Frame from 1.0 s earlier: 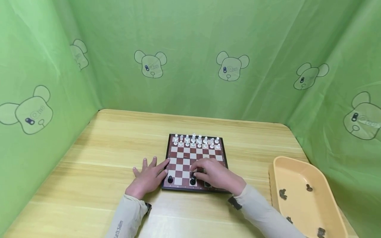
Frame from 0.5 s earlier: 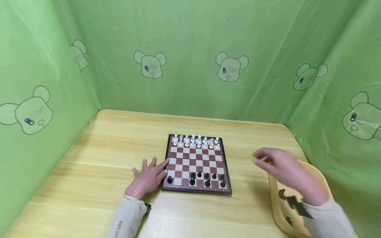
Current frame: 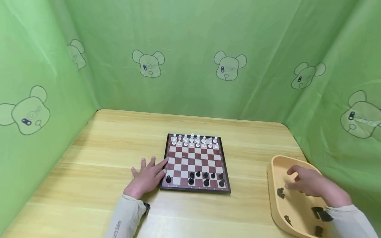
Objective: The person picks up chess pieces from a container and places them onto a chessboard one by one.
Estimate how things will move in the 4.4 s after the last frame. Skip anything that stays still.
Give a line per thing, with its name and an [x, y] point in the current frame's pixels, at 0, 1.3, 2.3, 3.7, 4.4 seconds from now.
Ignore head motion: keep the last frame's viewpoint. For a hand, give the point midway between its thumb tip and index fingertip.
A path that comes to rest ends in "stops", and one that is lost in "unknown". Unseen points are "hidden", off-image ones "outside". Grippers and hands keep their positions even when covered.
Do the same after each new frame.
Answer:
black chess pawn: [280, 190] [284, 184] [296, 161] [217, 151] [190, 160]

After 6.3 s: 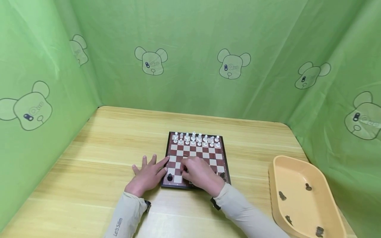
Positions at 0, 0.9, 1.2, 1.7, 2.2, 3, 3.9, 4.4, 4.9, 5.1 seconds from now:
right hand: [193, 171] [193, 172] [192, 172] [191, 172] [191, 172] [238, 156] [286, 185] unknown

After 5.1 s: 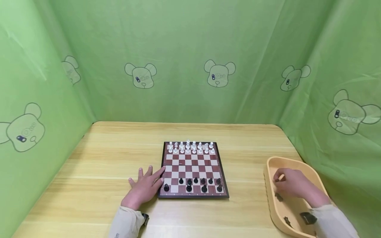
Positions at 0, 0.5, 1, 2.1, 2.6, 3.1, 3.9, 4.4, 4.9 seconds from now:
black chess pawn: [279, 180] [292, 173] [292, 159] [266, 136] [234, 137] [203, 149] [175, 165] [173, 172] [174, 178]
right hand: [283, 180] [299, 172] [298, 155] [279, 137] [248, 139] [215, 151] [184, 165] [180, 171] [181, 175]

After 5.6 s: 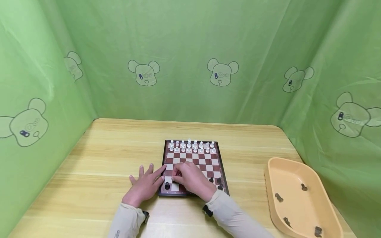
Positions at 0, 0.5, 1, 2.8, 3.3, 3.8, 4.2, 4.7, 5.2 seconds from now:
black chess pawn: [304, 188] [304, 188] [304, 188] hidden hidden hidden [286, 172] [262, 167] [238, 167]

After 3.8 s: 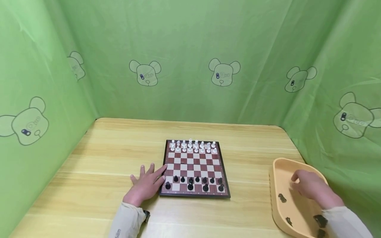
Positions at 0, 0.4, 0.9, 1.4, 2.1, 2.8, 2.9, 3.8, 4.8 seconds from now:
black chess pawn: hidden [288, 173] [263, 168] [239, 167] [237, 152] [225, 147] [222, 146] [179, 149] [167, 159]
right hand: [300, 181] [290, 171] [267, 168] [245, 168] [245, 153] [234, 150] [231, 149] [189, 151] [177, 158]

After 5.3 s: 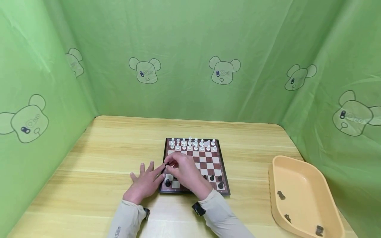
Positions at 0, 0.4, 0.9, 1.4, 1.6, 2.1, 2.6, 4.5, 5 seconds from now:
black chess pawn: [166, 165] [166, 171] [167, 175] stops
right hand: [175, 164] [175, 169] [176, 173] [177, 174] [177, 174] [179, 172] [210, 167] unknown

